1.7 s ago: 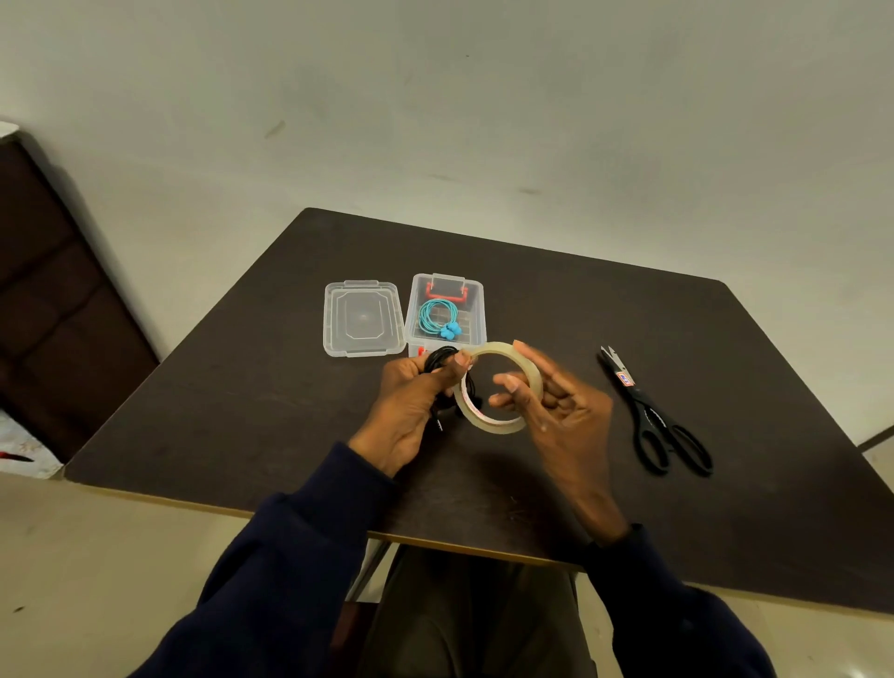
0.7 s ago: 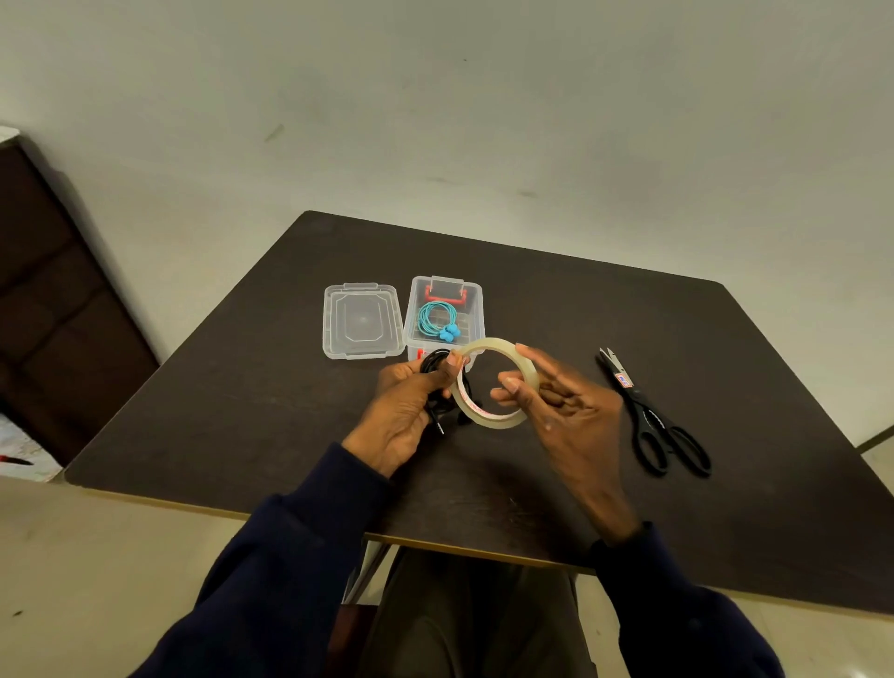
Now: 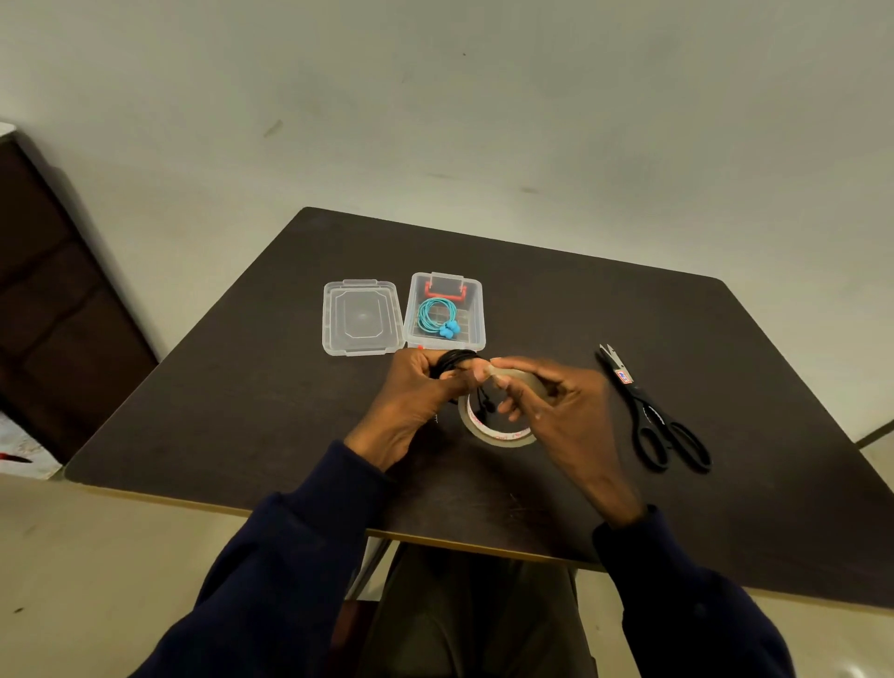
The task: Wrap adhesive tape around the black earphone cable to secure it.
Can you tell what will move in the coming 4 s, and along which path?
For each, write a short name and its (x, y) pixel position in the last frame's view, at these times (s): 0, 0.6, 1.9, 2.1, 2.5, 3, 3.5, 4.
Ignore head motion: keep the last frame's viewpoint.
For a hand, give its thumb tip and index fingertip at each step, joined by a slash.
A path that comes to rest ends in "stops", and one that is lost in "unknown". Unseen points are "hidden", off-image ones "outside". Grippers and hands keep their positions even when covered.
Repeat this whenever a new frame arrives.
roll of clear adhesive tape: (503, 407) (497, 388) (500, 390) (501, 390) (502, 386) (490, 408) (478, 405) (485, 394)
coiled black earphones: (460, 372) (445, 377) (449, 376) (450, 376) (450, 375) (451, 372) (438, 370) (439, 366)
left hand: (485, 372)/(482, 360) (466, 360)/(470, 359) (472, 362)/(475, 362) (472, 365)/(477, 365) (470, 362)/(474, 363) (475, 368)/(478, 360) (464, 367)/(463, 359) (464, 363)/(462, 358)
right hand: (503, 377)/(499, 359) (511, 388)/(525, 347) (517, 380)/(523, 347) (521, 382)/(528, 350) (525, 383)/(532, 354) (497, 390)/(501, 361) (505, 394)/(506, 366) (505, 387)/(513, 360)

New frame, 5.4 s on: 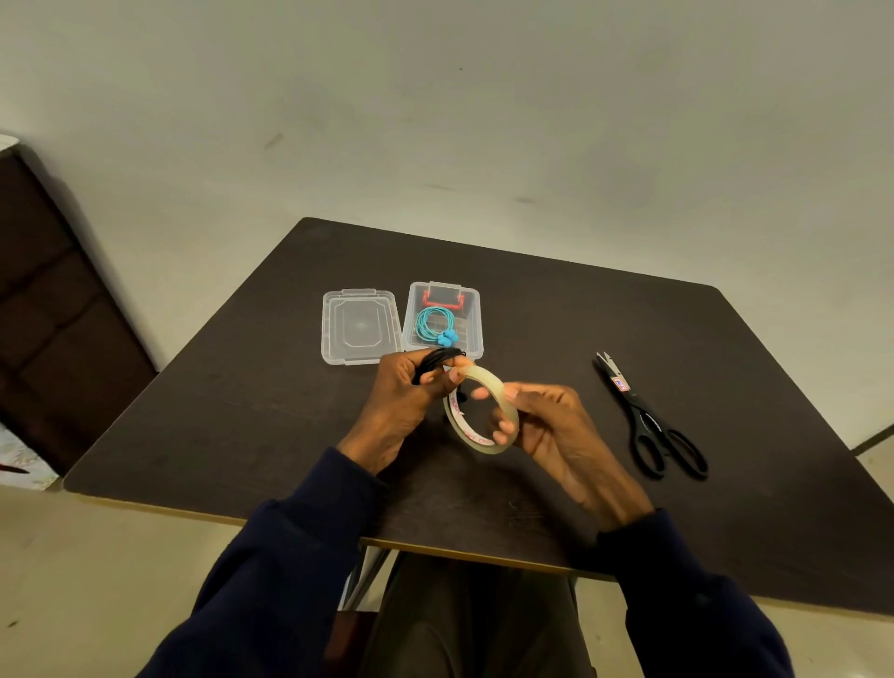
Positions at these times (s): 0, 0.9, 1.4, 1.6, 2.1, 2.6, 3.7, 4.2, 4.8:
roll of clear adhesive tape: (481, 408) (481, 402) (485, 398) (494, 405) (483, 402) (483, 405) (480, 405) (503, 401) (530, 410)
coiled black earphones: (441, 368) (438, 370) (437, 371) (450, 368) (444, 371) (443, 377) (439, 378) (435, 357) (483, 366)
left hand: (465, 369)/(468, 356) (457, 367)/(461, 356) (458, 369)/(461, 359) (478, 374)/(479, 358) (469, 370)/(473, 356) (461, 379)/(466, 365) (463, 376)/(463, 366) (468, 358)/(465, 341) (523, 364)/(510, 369)
right hand: (506, 390)/(478, 394) (500, 378)/(470, 383) (509, 382)/(481, 389) (506, 376)/(485, 392) (498, 393)/(471, 376) (497, 399)/(469, 376) (506, 426)/(464, 387) (510, 396)/(492, 388) (523, 392)/(505, 385)

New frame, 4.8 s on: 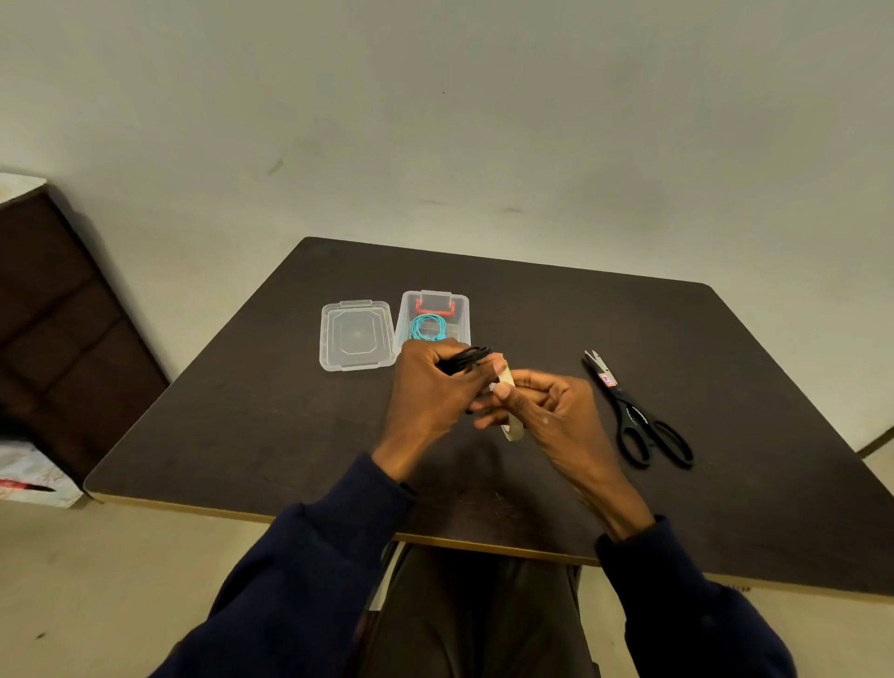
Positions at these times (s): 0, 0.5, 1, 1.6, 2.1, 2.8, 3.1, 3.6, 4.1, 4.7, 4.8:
roll of clear adhesive tape: (507, 401) (513, 398) (512, 388) (514, 393) (519, 379) (493, 373) (485, 378) (480, 380) (474, 383) (466, 383) (466, 384)
coiled black earphones: (462, 362) (468, 347) (469, 305) (477, 287) (477, 277) (468, 280) stops
black-handled scissors: (631, 414) (631, 414) (631, 414) (631, 414) (630, 414) (594, 396) (595, 392) (587, 398) (588, 393) (565, 381) (564, 379)
left hand: (499, 358)/(489, 364) (489, 344)/(488, 356) (496, 305)/(478, 331) (509, 289)/(497, 300) (509, 279)/(475, 295) (494, 285)/(475, 292) (487, 285)/(470, 290) stops
right hand: (499, 384)/(484, 379) (496, 382)/(486, 375) (495, 382)/(481, 390) (499, 367)/(488, 373) (619, 433)/(652, 424) (604, 409)/(603, 406) (611, 407)/(604, 406) (616, 416)/(583, 389) (604, 419)/(591, 378) (588, 404)/(562, 370) (585, 403)/(560, 365)

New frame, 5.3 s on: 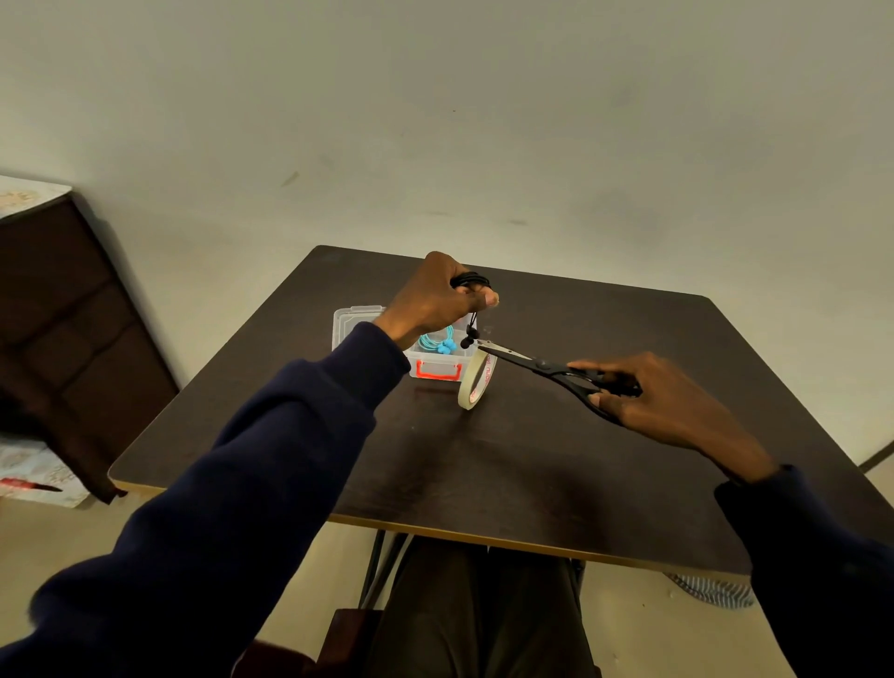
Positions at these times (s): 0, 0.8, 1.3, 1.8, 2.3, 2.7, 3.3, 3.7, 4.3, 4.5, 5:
roll of clear adhesive tape: (478, 376) (476, 378) (470, 376) (467, 381) (486, 407) (486, 407) (486, 407) (483, 420) (615, 418) (629, 409) (687, 393)
coiled black earphones: (471, 288) (465, 289) (467, 289) (463, 284) (457, 289) (457, 299) (452, 303) (450, 302) (467, 304) (471, 303) (506, 306)
black-handled scissors: (567, 379) (568, 377) (562, 377) (560, 379) (622, 411) (607, 436) (624, 435) (624, 435) (596, 438) (607, 423) (657, 395)
strip of clear tape: hidden hidden hidden (483, 319) (479, 325) (480, 334) (476, 336) (474, 332) (491, 340) (494, 340) (529, 341)
left hand: (494, 297)/(479, 302) (487, 293)/(473, 297) (489, 295)/(476, 300) (485, 285)/(465, 295) (478, 289)/(464, 302) (479, 299)/(470, 304) (477, 301)/(466, 305) (475, 300)/(466, 303) (492, 304)/(483, 309) (495, 303)/(488, 305) (532, 306)/(513, 318)
right hand: (589, 393)/(565, 361) (599, 387)/(570, 357) (585, 396)/(561, 362) (589, 394)/(564, 366) (649, 429)/(626, 406) (627, 461)/(608, 429) (571, 412)/(559, 401) (482, 445)/(463, 429) (604, 458)/(591, 417) (614, 440)/(612, 407) (644, 393)/(674, 401)

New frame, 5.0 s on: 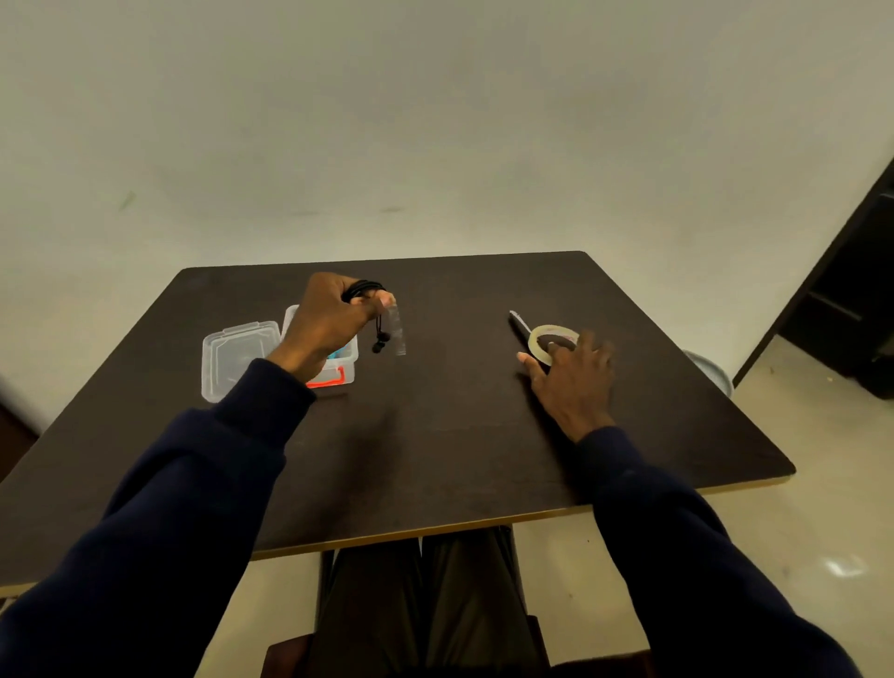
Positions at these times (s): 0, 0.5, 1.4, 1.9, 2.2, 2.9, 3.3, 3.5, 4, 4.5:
coiled black earphones: (366, 298) (377, 301) (339, 342) (345, 347) (356, 342) (368, 345) stops
strip of clear tape: (397, 328) (414, 331) (369, 325) (355, 309) (361, 304) (374, 303) (375, 306) (378, 311) (374, 312) (382, 336)
left hand: (390, 294)/(377, 308) (402, 299)/(393, 309) (341, 326)/(353, 343) (346, 314)/(370, 318) (336, 286)/(382, 322) (362, 321)/(380, 329) (370, 335)/(375, 320) stops
right hand: (524, 353)/(556, 355) (461, 320)/(460, 319) (370, 325)/(368, 321) (362, 328)/(360, 313) (363, 324)/(363, 310) (373, 325)/(375, 305) (374, 323)/(378, 305) (376, 322)/(382, 296) (381, 322)/(386, 313) (380, 322)/(377, 314)

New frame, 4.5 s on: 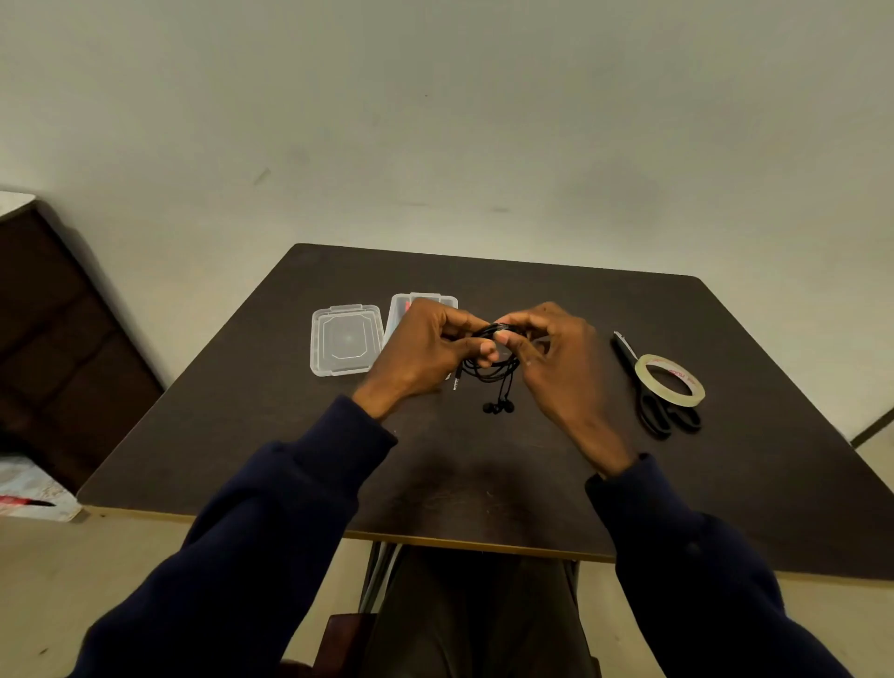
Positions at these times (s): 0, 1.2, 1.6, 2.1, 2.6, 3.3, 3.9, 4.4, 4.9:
coiled black earphones: (490, 354) (485, 362) (485, 363) (488, 363) (483, 371) stops
left hand: (492, 343)/(498, 333) (482, 343)/(487, 340) (485, 342)/(487, 347) (490, 344)/(491, 355) stops
right hand: (502, 330)/(498, 321) (489, 374)/(499, 336) (484, 369)/(494, 317) (492, 360)/(503, 325) (498, 345)/(502, 342) (499, 344)/(505, 338) (499, 347)/(499, 344) (501, 350)/(506, 348) (498, 353)/(500, 342)

